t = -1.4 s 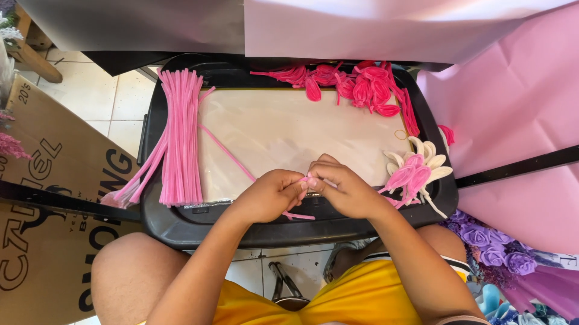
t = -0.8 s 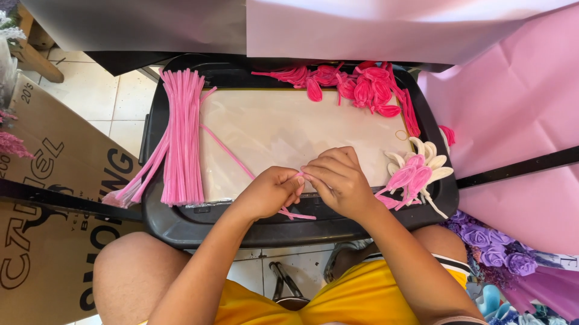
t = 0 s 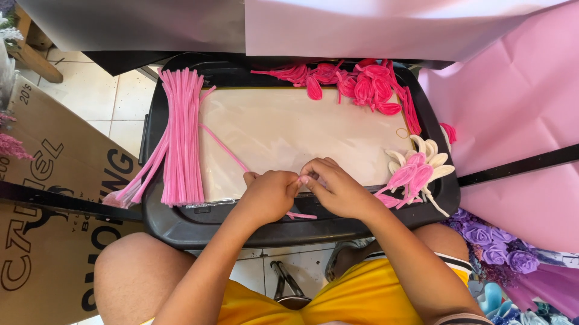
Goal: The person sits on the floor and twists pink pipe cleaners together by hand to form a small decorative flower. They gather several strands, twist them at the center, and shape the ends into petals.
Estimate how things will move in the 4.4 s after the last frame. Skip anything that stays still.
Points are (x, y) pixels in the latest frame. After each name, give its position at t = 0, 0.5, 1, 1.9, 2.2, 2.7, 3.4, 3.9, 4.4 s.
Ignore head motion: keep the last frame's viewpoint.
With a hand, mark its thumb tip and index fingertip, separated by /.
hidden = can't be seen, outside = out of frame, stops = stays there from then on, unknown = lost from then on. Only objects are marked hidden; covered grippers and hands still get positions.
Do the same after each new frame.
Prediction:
light pink pipe cleaner petal: (302, 181) (293, 178) (295, 167) (297, 160) (299, 167) (301, 164) (310, 151) (312, 149) (316, 152)
left hand: (293, 181)/(293, 200) (300, 184)/(298, 178) (299, 164)/(306, 155) (302, 166)/(306, 146) (300, 160)/(311, 157) (294, 169)/(300, 141) (306, 174)/(306, 165) (312, 173)/(315, 173) (304, 168)/(307, 169)
right hand: (303, 178)/(304, 181) (307, 184)/(305, 189) (299, 178)/(299, 183) (297, 178)/(299, 186) (297, 183)/(297, 190) (298, 178)/(297, 185) (305, 163)/(306, 171) (305, 160)/(305, 171) (307, 161)/(301, 167)

